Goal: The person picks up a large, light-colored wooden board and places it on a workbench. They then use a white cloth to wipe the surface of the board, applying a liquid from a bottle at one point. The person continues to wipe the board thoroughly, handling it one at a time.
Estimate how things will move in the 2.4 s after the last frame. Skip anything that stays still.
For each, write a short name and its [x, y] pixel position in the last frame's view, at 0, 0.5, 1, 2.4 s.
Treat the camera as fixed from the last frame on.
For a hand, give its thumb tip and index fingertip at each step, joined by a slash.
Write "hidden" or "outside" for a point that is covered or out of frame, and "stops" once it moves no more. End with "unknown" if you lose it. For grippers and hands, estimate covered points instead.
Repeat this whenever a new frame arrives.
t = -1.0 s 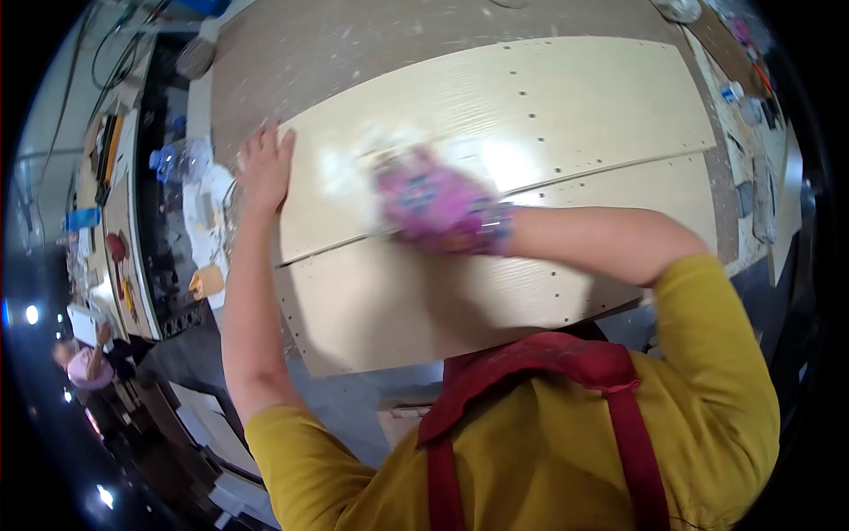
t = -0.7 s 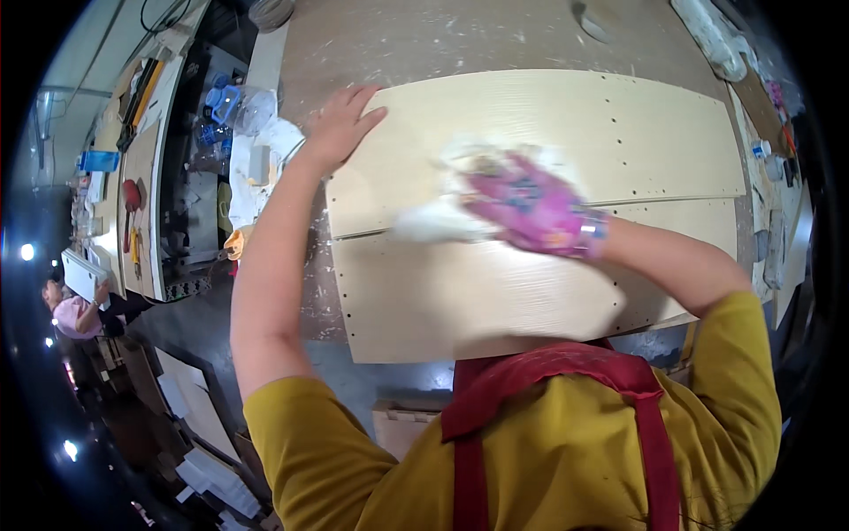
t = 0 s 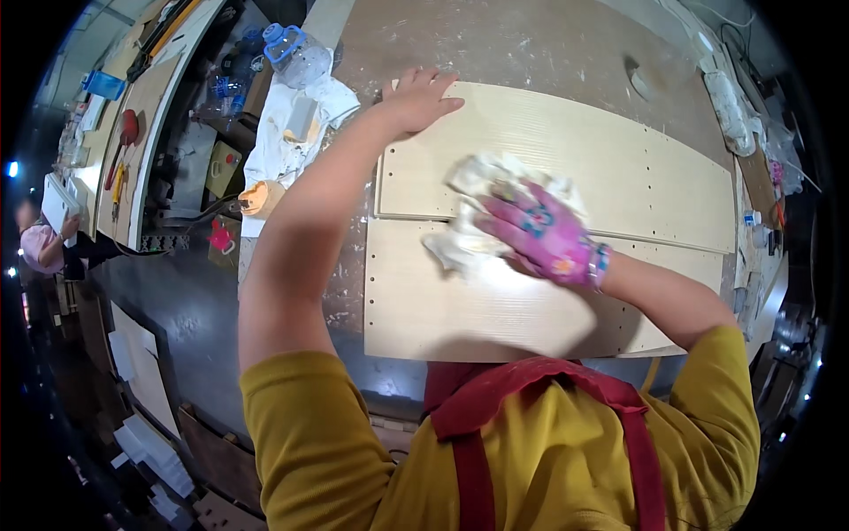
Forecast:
white cloth: [491, 210] [570, 124] [425, 75] [720, 242]
left hand: [459, 107]/[452, 79] [457, 138]/[454, 141] [546, 231]/[549, 194] [405, 185]/[375, 145]
right hand: [500, 249]/[470, 216] [577, 108]/[557, 106] [407, 111]/[402, 87] [727, 223]/[728, 218]

